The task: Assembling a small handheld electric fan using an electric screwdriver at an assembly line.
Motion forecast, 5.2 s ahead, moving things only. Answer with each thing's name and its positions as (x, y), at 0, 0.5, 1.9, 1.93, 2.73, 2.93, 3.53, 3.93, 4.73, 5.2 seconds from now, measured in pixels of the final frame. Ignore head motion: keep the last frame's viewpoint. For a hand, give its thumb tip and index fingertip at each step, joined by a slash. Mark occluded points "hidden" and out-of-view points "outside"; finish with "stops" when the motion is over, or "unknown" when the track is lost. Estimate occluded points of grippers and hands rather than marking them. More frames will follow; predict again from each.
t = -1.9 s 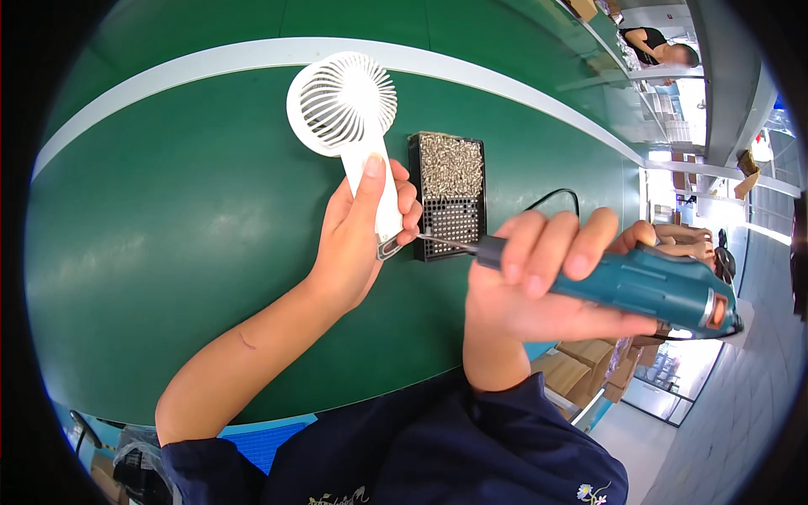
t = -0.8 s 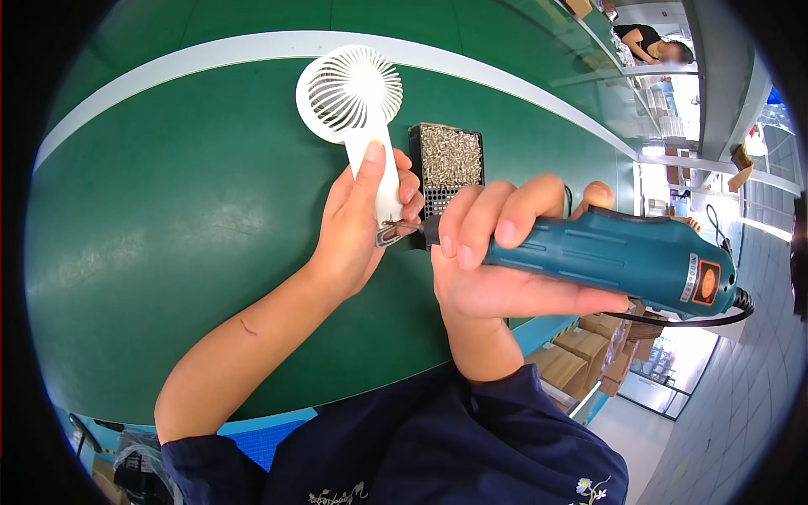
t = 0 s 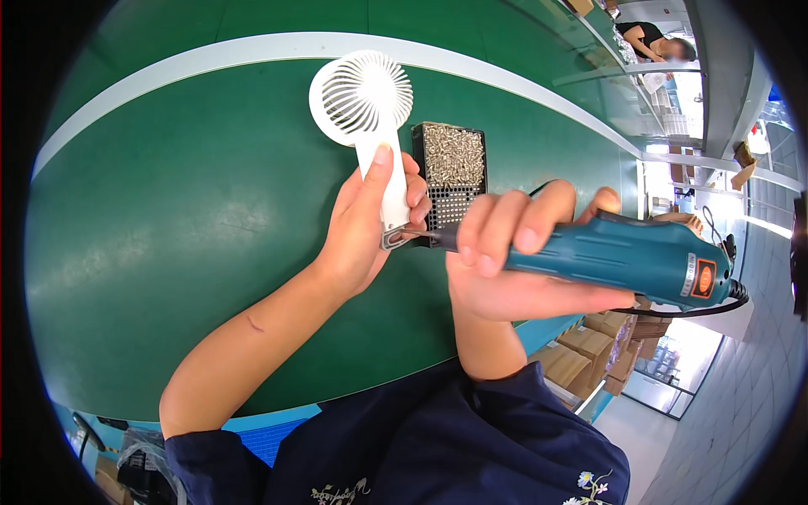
white handheld fan: (375, 135) (320, 116) (286, 114) (297, 132) (342, 178) (342, 177) (343, 181) (340, 178) (333, 173) (309, 180)
teal electric screwdriver: (587, 256) (450, 185) (474, 197) (496, 197) (563, 287) (558, 279) (561, 281) (560, 269) (567, 262) (404, 233)
left hand: (380, 141)/(411, 170) (359, 128)/(386, 140) (275, 102)/(327, 120) (275, 118)/(332, 134) (321, 171)/(365, 187) stops
right hand: (632, 315)/(631, 191) (402, 219)/(407, 201) (501, 210)/(424, 180) (544, 216)/(454, 169) (606, 330)/(579, 261) (603, 324)/(576, 253) (603, 323)/(568, 253) (610, 310)/(566, 239) (623, 294)/(586, 218) (368, 239)/(374, 238)

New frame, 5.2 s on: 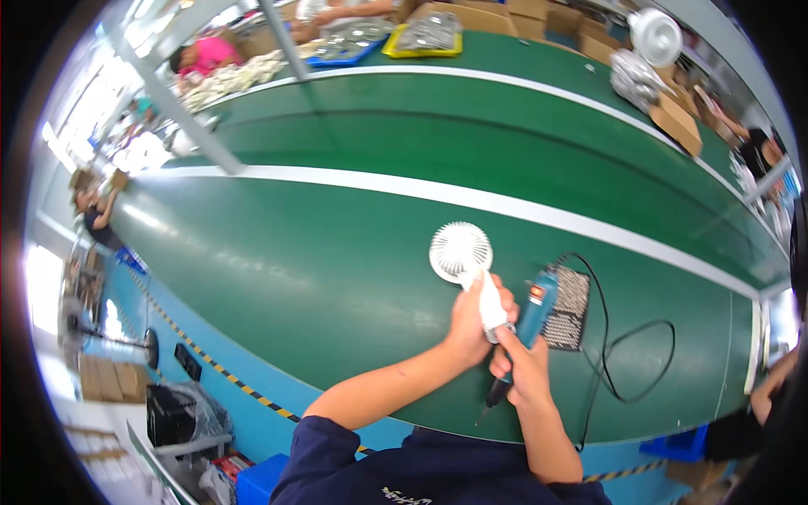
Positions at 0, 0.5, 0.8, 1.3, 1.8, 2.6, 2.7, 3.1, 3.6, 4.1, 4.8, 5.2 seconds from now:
white handheld fan: (477, 278) (467, 275) (464, 265) (474, 268) (469, 267) (743, 335) (744, 334) stops
teal electric screwdriver: (525, 332) (527, 334) (526, 334) (523, 334) (534, 330) (716, 367) (737, 391) (731, 368) (705, 351) (649, 319) stops
left hand: (477, 270)/(498, 284) (475, 264)/(494, 278) (466, 256)/(488, 273) (465, 257)/(488, 273) (469, 273)/(497, 278) (341, 271)/(345, 264) (382, 277)/(378, 266) (434, 336)/(437, 310) (455, 326)/(463, 316) (560, 313)/(565, 303) (549, 316)/(557, 302) (553, 323)/(567, 305)
right hand: (501, 329)/(506, 331) (503, 326)/(506, 324) (498, 327)/(499, 324) (493, 329)/(496, 325) (512, 330)/(513, 321) (727, 364)/(727, 359) (743, 377)/(742, 370) (742, 354)/(738, 349) (712, 334)/(707, 321) (653, 303)/(642, 293) stops

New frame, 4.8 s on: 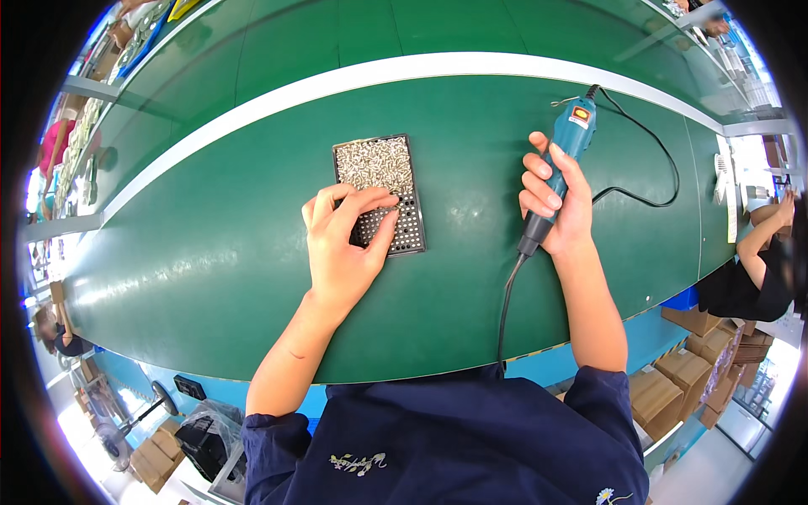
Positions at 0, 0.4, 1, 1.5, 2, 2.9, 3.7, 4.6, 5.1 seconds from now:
teal electric screwdriver: (559, 173) (556, 171) (554, 172) (556, 175) (547, 169) (536, 161) (511, 136) (493, 137) (497, 145)
left hand: (387, 212)/(386, 193) (394, 221)/(398, 194) (391, 215)/(394, 188) (392, 208)/(392, 184) (238, 172)/(205, 159) (314, 76)/(291, 55) (286, 96)/(297, 97) (294, 90)/(307, 89) (312, 84)/(325, 84)
right hand: (557, 146)/(534, 140) (561, 145)/(536, 138) (559, 144)/(536, 136) (560, 146)/(537, 139) (576, 145)/(544, 130) (530, 151)/(523, 131) (500, 156)/(528, 127) (512, 148)/(519, 129) (521, 96)/(520, 99)

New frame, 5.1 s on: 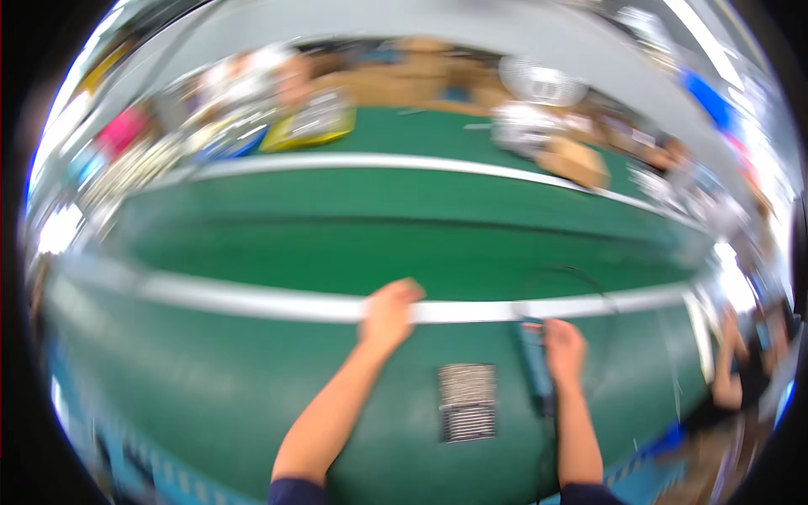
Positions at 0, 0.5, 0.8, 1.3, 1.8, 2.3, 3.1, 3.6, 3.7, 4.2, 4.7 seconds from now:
left hand: (410, 294)/(417, 296) (420, 295)/(429, 295) (421, 293)/(430, 294) (424, 278)/(417, 266) (408, 286)/(409, 282) (415, 288)/(415, 280) (418, 288)/(419, 282) stops
right hand: (555, 325)/(551, 325) (572, 325)/(565, 322) (573, 325)/(566, 323) (570, 328)/(565, 327) (554, 336)/(547, 333) (562, 329)/(555, 329) stops

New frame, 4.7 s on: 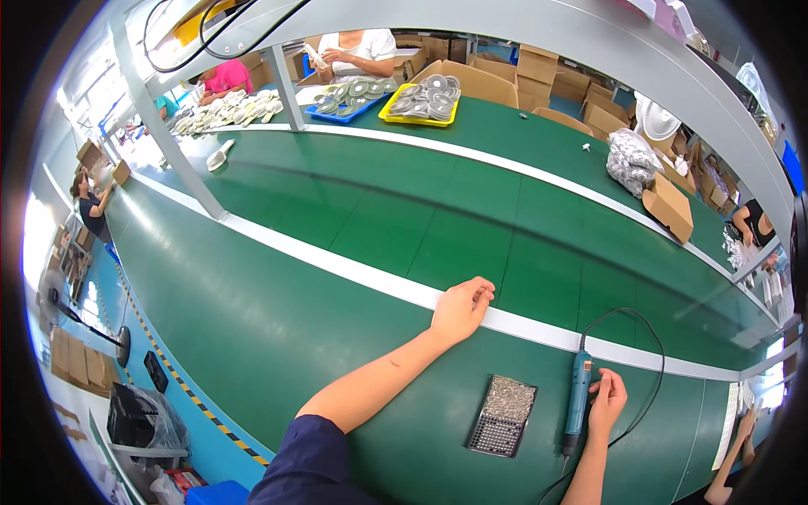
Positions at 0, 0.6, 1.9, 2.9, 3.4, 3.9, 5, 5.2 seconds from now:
white handheld fan: (220, 155) (220, 155) (220, 155) (220, 155) (220, 155) (220, 155) (321, 158) (323, 159)
left hand: (486, 294)/(489, 289) (487, 293)/(490, 290) (487, 293)/(490, 289) (489, 294)/(493, 290) (489, 293)/(492, 290) (489, 293)/(493, 290) (340, 182)/(321, 164) (326, 178)/(306, 163)

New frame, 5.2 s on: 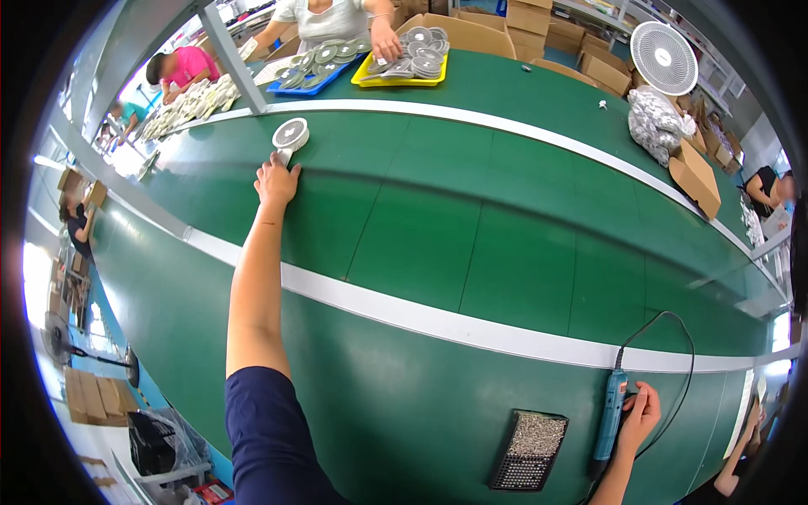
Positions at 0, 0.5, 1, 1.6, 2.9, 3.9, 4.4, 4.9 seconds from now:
white handheld fan: (287, 145) (360, 224) (631, 504) outside (510, 474) (421, 461) (454, 465) (458, 470)
left hand: (297, 165)/(272, 152) (348, 233)/(372, 222) (580, 437)/(582, 374) outside/(594, 466) outside/(583, 471) outside outside/(567, 502) outside
right hand: (645, 387)/(637, 383) (642, 382)/(634, 379) (551, 473)/(612, 443) (572, 498)/(618, 477) (581, 504)/(628, 478) outside outside/(614, 490) outside

